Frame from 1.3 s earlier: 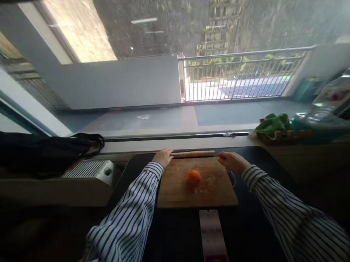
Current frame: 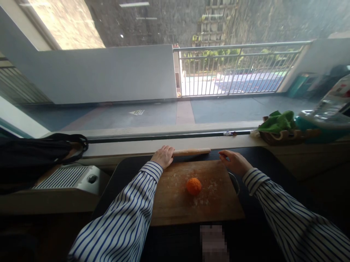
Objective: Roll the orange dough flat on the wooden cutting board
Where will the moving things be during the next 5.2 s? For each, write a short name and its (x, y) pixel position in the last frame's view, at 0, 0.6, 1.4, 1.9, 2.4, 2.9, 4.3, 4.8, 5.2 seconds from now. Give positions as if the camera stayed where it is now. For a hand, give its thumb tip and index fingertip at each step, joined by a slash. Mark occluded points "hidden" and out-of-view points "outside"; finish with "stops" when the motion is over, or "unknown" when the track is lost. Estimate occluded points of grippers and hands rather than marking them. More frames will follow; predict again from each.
wooden rolling pin: (189, 153) (184, 149) (191, 172) (201, 186) (198, 184) (195, 182) stops
left hand: (172, 157)/(174, 153) (173, 159)/(170, 158) (179, 186)/(171, 183) (188, 199)/(180, 193) (186, 196)/(180, 188) (182, 191)/(173, 187) (179, 177)/(175, 181) stops
right hand: (221, 157)/(218, 154) (225, 160)/(221, 156) (233, 173)/(228, 160) (230, 185)/(225, 163) (221, 188)/(220, 174) (217, 186)/(220, 177) (213, 187)/(219, 182) stops

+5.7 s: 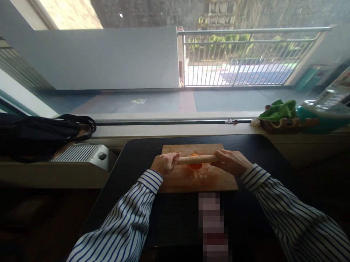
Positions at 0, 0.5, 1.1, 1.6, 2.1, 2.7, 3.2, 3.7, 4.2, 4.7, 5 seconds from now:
left hand: (180, 156)/(176, 162) (181, 159)/(178, 163) (181, 153)/(177, 163) (186, 162)/(184, 160) (190, 171)/(195, 165) (194, 175)/(195, 168) (182, 164)/(182, 155) (183, 152)/(178, 157) (183, 155)/(178, 160) (184, 161)/(179, 163) (185, 161)/(180, 163)
right hand: (212, 164)/(216, 160) (212, 166)/(217, 163) (211, 167)/(217, 163) (211, 164)/(212, 162) (211, 165)/(212, 161) (209, 163)/(208, 161) (211, 159)/(209, 159) (208, 160)/(205, 157) (209, 163)/(204, 155) (210, 165)/(207, 158) (210, 167)/(207, 160)

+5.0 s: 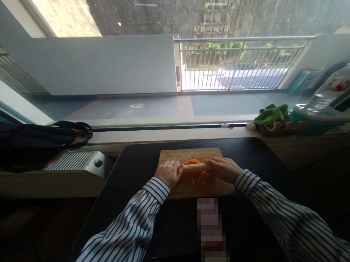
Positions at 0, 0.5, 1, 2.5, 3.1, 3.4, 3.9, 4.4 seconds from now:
wooden rolling pin: (195, 167) (193, 166) (194, 161) (197, 170) (197, 168) (196, 170) (196, 158) (195, 158)
left hand: (183, 166)/(178, 168) (192, 175)/(182, 162) (190, 164)/(182, 159) (191, 174)/(184, 170) (194, 174)/(188, 165) (197, 179)/(186, 164) (189, 157)/(185, 157) (188, 157)/(184, 156)
right hand: (208, 172)/(205, 164) (208, 172)/(203, 168) (208, 165)/(205, 163) (210, 174)/(206, 166) (210, 175)/(207, 170) (209, 175)/(206, 171) (208, 163)/(204, 155) (206, 162)/(203, 155)

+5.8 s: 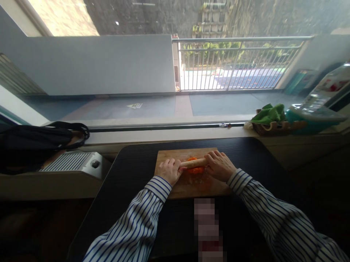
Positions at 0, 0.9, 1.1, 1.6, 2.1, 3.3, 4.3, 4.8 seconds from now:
wooden rolling pin: (192, 164) (193, 173) (193, 174) (193, 175) (194, 168) (195, 164) (192, 166) (194, 171)
left hand: (186, 167)/(178, 166) (182, 179)/(181, 173) (182, 180)/(181, 175) (182, 180)/(181, 175) (185, 173)/(180, 169) (195, 166)/(189, 156) (189, 171)/(182, 159) (191, 172)/(187, 160)
right hand: (207, 166)/(205, 159) (210, 179)/(205, 163) (211, 182)/(206, 165) (210, 182)/(206, 166) (204, 172)/(203, 158) (204, 164)/(201, 159) (204, 162)/(202, 160) (206, 173)/(202, 165)

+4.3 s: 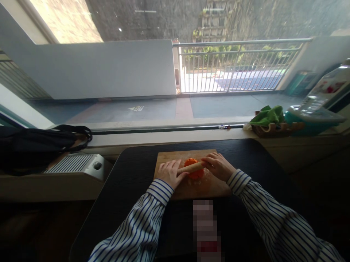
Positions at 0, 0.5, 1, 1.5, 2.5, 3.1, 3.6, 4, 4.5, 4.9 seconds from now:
wooden rolling pin: (191, 168) (193, 173) (192, 174) (191, 160) (193, 170) (193, 164) (193, 166) (194, 172) (194, 169) (192, 169)
left hand: (188, 173)/(181, 161) (190, 173)/(187, 162) (184, 180)/(179, 175) (185, 161)/(177, 161) (186, 168)/(180, 169) (185, 156)/(182, 149) (185, 161)/(182, 154) (186, 169)/(182, 158) (186, 168)/(189, 157) (189, 170)/(186, 156)
right hand: (203, 163)/(201, 162) (205, 175)/(201, 167) (207, 177)/(205, 168) (203, 164)/(204, 158) (206, 170)/(206, 166) (202, 154)/(203, 152) (203, 159)/(203, 149) (205, 168)/(205, 156) (203, 165)/(203, 158) (203, 169)/(202, 165)

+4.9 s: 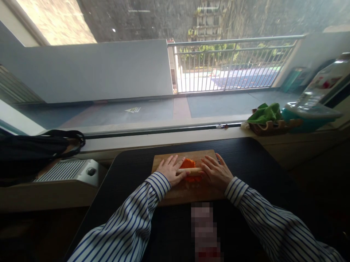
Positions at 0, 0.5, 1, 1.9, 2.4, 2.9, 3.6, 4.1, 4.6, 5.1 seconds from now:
wooden rolling pin: (190, 172) (187, 174) (190, 175) (188, 169) (188, 169) (187, 170) (204, 160) (203, 159) (203, 160) (187, 163)
left hand: (187, 172)/(184, 158) (180, 180)/(180, 162) (190, 182)/(185, 160) (179, 170)/(182, 159) (180, 169)/(180, 159) (181, 173)/(177, 159) (200, 174)/(187, 159) (198, 179)/(189, 159) (182, 165)/(183, 158) (177, 158)/(173, 164)
right hand: (201, 172)/(199, 167) (201, 174)/(201, 171) (200, 178)/(200, 172) (200, 172)/(201, 173) (200, 171)/(202, 172) (202, 167)/(204, 169) (212, 168)/(212, 171) (213, 168)/(214, 171) (212, 168)/(213, 169) (199, 165)/(197, 157)

